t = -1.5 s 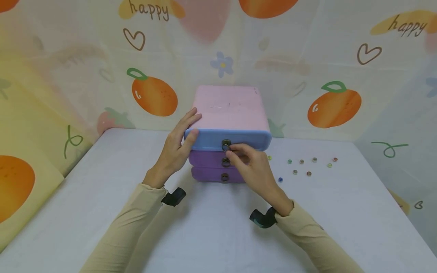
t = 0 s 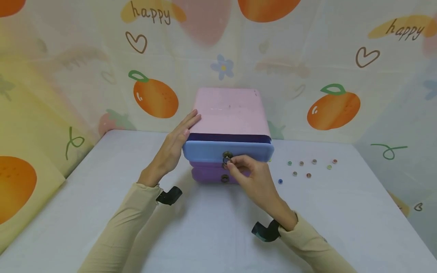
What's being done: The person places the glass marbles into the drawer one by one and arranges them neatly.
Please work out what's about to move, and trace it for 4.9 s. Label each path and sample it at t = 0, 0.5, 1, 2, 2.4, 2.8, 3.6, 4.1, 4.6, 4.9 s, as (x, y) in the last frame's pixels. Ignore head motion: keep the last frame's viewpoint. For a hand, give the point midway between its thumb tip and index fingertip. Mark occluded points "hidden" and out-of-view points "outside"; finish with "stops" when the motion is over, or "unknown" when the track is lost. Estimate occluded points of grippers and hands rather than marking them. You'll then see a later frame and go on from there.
blue plastic drawer: (228, 148) (229, 152) (228, 156) (229, 158) stops
right hand: (224, 166) (224, 172) (225, 178) (226, 182) (226, 182) (224, 185) (223, 191) (235, 187) (252, 183) (267, 175)

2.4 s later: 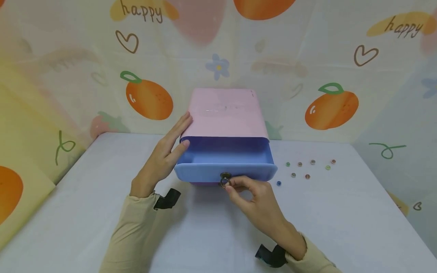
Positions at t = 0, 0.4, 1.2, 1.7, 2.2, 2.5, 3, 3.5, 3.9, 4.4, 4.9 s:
right hand: (223, 187) (221, 190) (220, 197) (233, 193) (251, 189) (266, 180) (277, 163) (278, 157) (276, 160) (277, 165) (275, 173)

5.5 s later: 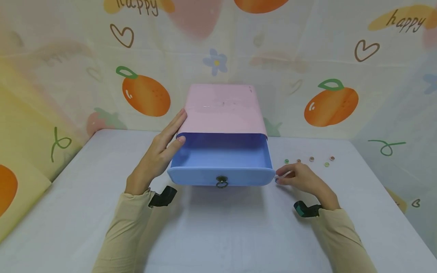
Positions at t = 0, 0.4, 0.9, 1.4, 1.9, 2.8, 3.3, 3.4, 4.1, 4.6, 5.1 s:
blue glass marble: (277, 180) (278, 180) (277, 180) (281, 173) (282, 164) (282, 161) (281, 160) (281, 159) (281, 156) (281, 154) (276, 153)
right hand: (272, 178) (270, 183) (270, 182) (273, 173) (276, 166) (275, 163) (275, 162) (275, 162) (275, 159) (275, 157) (271, 155)

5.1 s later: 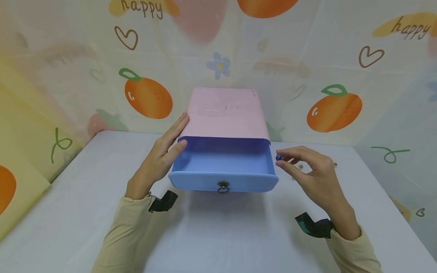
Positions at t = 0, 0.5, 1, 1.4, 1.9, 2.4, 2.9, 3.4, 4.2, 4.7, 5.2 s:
blue glass marble: (279, 158) (269, 154) (260, 153) (251, 154) (245, 156) (242, 161) (241, 164) hidden hidden hidden hidden
right hand: (274, 160) (263, 157) (256, 156) (249, 157) (241, 160) (239, 164) (239, 166) (239, 165) (256, 157) (266, 151) (272, 151)

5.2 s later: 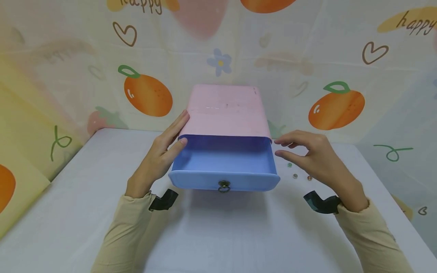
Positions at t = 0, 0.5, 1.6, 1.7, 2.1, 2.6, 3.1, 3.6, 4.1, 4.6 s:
right hand: (273, 150) (273, 152) (270, 157) (270, 157) (269, 158) (266, 159) (266, 161) (266, 163) stops

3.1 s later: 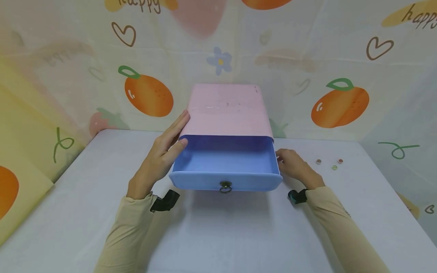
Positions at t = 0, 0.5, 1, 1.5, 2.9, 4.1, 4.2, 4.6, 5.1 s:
yellow-green glass marble: hidden hidden hidden hidden (285, 157) (291, 146) (291, 145) (291, 142) (287, 140)
right hand: (268, 161) (268, 162) (269, 165) (269, 165) (279, 158) (285, 147) (285, 146) (285, 144) (281, 144)

